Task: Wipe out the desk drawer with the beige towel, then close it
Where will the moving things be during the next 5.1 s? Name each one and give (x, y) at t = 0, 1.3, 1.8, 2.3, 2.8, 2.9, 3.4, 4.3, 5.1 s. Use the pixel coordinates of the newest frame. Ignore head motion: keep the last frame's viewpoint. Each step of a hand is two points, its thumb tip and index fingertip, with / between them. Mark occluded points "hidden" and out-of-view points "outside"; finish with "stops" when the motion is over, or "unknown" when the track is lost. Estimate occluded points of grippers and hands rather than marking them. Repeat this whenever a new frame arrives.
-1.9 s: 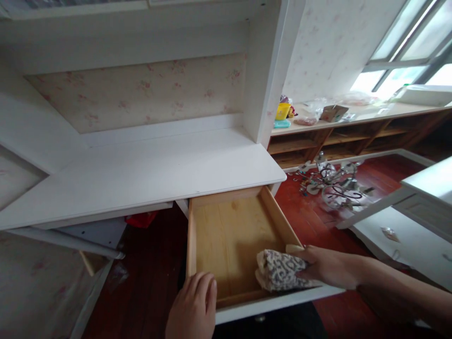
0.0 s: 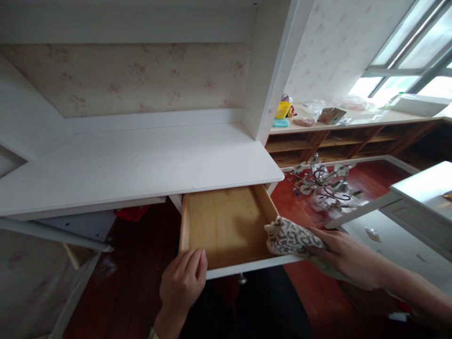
beige towel with patterned edge: (293, 240) (194, 256) (260, 246) (327, 226) (288, 237) (280, 238) (254, 207) (245, 206) (206, 199)
wooden drawer with white front: (230, 231) hidden (228, 227) (228, 215) (225, 201) stops
right hand: (304, 246)/(294, 237) (172, 282)/(170, 256) (255, 262)/(240, 242) (335, 219)/(331, 213) (296, 232)/(290, 225) (286, 230)/(281, 224) (258, 203)/(254, 199) (242, 199)/(240, 193) (209, 193)/(206, 189)

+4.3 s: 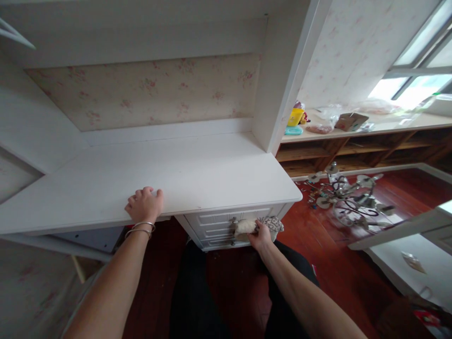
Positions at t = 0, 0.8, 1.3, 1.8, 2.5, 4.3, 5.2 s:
beige towel with patterned edge: (257, 227) (214, 223) (210, 231) (263, 220) (190, 231) (233, 232) (212, 226)
right hand: (253, 219)/(251, 211) (217, 216)/(213, 210) (212, 225)/(210, 218) (264, 216)/(264, 207) (193, 225)/(190, 222) (232, 227)/(232, 220) (216, 222)/(212, 216)

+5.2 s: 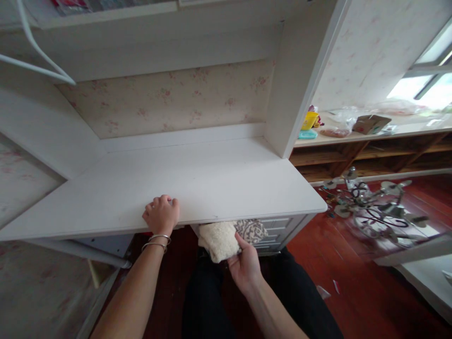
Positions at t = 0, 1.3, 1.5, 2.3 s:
beige towel with patterned edge: (230, 237) (251, 236) (225, 242) (287, 232)
right hand: (234, 233)/(230, 226) (251, 233)/(247, 225) (227, 237)/(222, 233) (285, 232)/(283, 223)

